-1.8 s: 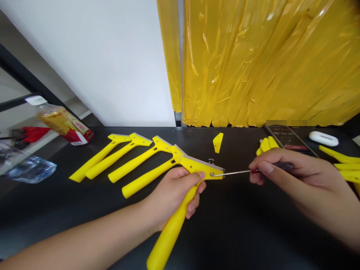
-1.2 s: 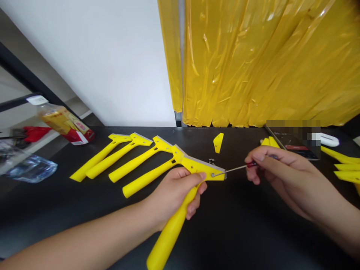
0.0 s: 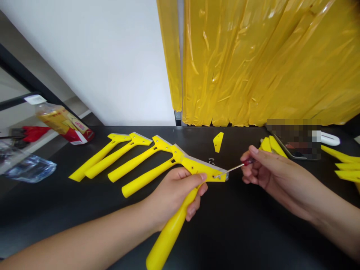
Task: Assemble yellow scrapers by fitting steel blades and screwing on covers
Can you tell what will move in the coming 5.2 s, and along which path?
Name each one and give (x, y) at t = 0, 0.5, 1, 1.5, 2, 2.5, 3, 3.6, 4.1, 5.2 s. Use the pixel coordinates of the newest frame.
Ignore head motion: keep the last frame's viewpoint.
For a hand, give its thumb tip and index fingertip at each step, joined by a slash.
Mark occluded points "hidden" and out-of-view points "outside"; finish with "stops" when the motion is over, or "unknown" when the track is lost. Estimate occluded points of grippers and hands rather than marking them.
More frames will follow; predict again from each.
yellow scraper with steel blade: (185, 205) (184, 209) (183, 208) (183, 208) (184, 210) (184, 213) (184, 212) (184, 210) (184, 210) (180, 207)
small red-handled screwdriver: (244, 164) (244, 164) (243, 164) (243, 165) (242, 168) (242, 171) (253, 172) (259, 174) (257, 174) (255, 171)
small steel screw: (215, 177) (216, 178) (215, 177) (216, 178) (217, 181) (219, 187) (221, 194) (217, 186) (213, 183) (210, 178)
left hand: (209, 173)/(202, 193) (209, 176)/(203, 197) (208, 176)/(201, 196) (207, 175)/(202, 197) (210, 179)/(203, 200) (219, 184)/(204, 204) (219, 187)/(202, 204) (212, 182)/(200, 202) (210, 183)/(201, 201) (202, 179)/(195, 199)
right hand: (251, 149)/(241, 160) (252, 150)/(241, 161) (251, 151)/(240, 161) (250, 151)/(240, 163) (247, 154)/(240, 166) (243, 157)/(239, 170) (259, 153)/(252, 169) (268, 163)/(259, 170) (266, 167)/(259, 174) (263, 163)/(257, 172)

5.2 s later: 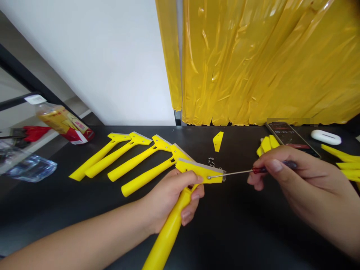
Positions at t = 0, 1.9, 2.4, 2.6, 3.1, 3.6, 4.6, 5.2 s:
small red-handled screwdriver: (254, 170) (251, 184) (252, 185) (252, 187) (251, 188) (248, 183) (246, 186) (246, 187)
left hand: (201, 178)/(194, 199) (207, 175)/(200, 188) (209, 179)/(201, 191) (210, 180)/(203, 193) (209, 179)/(203, 191) (208, 178)/(203, 188) (206, 176)/(202, 185) (205, 176)/(199, 192)
right hand: (262, 162)/(256, 171) (249, 193)/(254, 187) (251, 195)/(251, 190) (249, 193)/(258, 193) (248, 197)/(251, 192) (248, 195)/(252, 189) (248, 194)/(248, 190) (247, 195)/(249, 200)

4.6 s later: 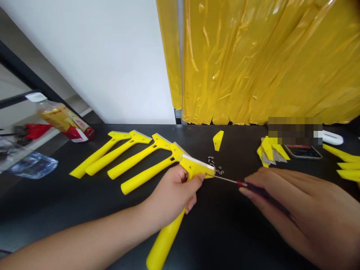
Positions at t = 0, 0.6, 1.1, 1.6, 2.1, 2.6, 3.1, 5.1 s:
yellow scraper with steel blade: (179, 208) (180, 208) (182, 190) (180, 198) (183, 199) (197, 209) (212, 220) (225, 221)
small red-handled screwdriver: (245, 185) (246, 186) (249, 163) (255, 160) (242, 202) (275, 189) (276, 174) (274, 170)
small steel screw: (206, 174) (206, 174) (209, 159) (207, 163) (208, 166) (238, 191) (252, 213) hidden
left hand: (206, 175)/(201, 183) (205, 175)/(198, 190) (192, 157)/(194, 165) (201, 161)/(199, 172) (198, 164)/(201, 176) (217, 178)/(221, 191) (234, 198)/(234, 210) unknown
right hand: (247, 193)/(247, 189) (246, 194)/(248, 199) (252, 170)/(242, 168) (239, 170)/(248, 176) (232, 178)/(221, 176) (233, 175)/(233, 180) (234, 184)/(226, 196) (235, 186)/(228, 190)

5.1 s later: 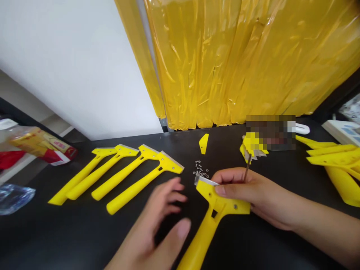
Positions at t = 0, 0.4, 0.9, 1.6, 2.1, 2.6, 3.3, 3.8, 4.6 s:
yellow scraper with steel blade: (208, 227) (199, 231) (178, 212) (168, 197) (169, 197) (168, 200) (169, 201) (168, 201) (182, 226)
small red-handled screwdriver: (247, 170) (248, 179) (226, 158) (224, 158) (222, 156) (220, 157) (224, 154) (227, 154) (239, 172)
small steel screw: hidden hidden hidden hidden hidden hidden hidden (204, 166) (197, 188)
right hand: (214, 191)/(212, 195) (211, 193)/(216, 203) (221, 158)/(222, 162) (219, 158)/(219, 160) (220, 159)/(218, 157) (217, 161)/(215, 157) (224, 155)/(221, 153) (228, 155)/(225, 153) (236, 178)/(233, 172)

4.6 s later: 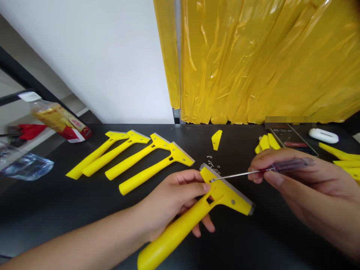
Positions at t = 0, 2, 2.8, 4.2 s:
yellow scraper with steel blade: (194, 215) (178, 189) (178, 188) (186, 183)
small red-handled screwdriver: (264, 170) hidden (241, 180) (244, 176)
small steel screw: (213, 180) hidden (198, 158) (204, 154)
left hand: (214, 187)/(214, 191) (201, 172)/(198, 173) (196, 166)/(194, 171) (200, 172)/(201, 155)

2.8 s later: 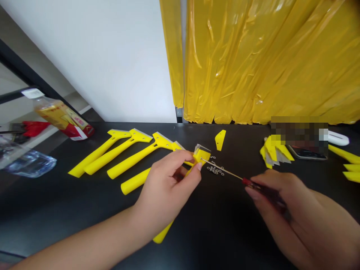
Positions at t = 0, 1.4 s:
yellow scraper with steel blade: (181, 189) (189, 184)
small steel screw: (202, 159) (208, 155)
left hand: (201, 167)/(198, 172) (204, 174)/(205, 156)
right hand: (250, 193)/(249, 183) (249, 189)/(249, 190)

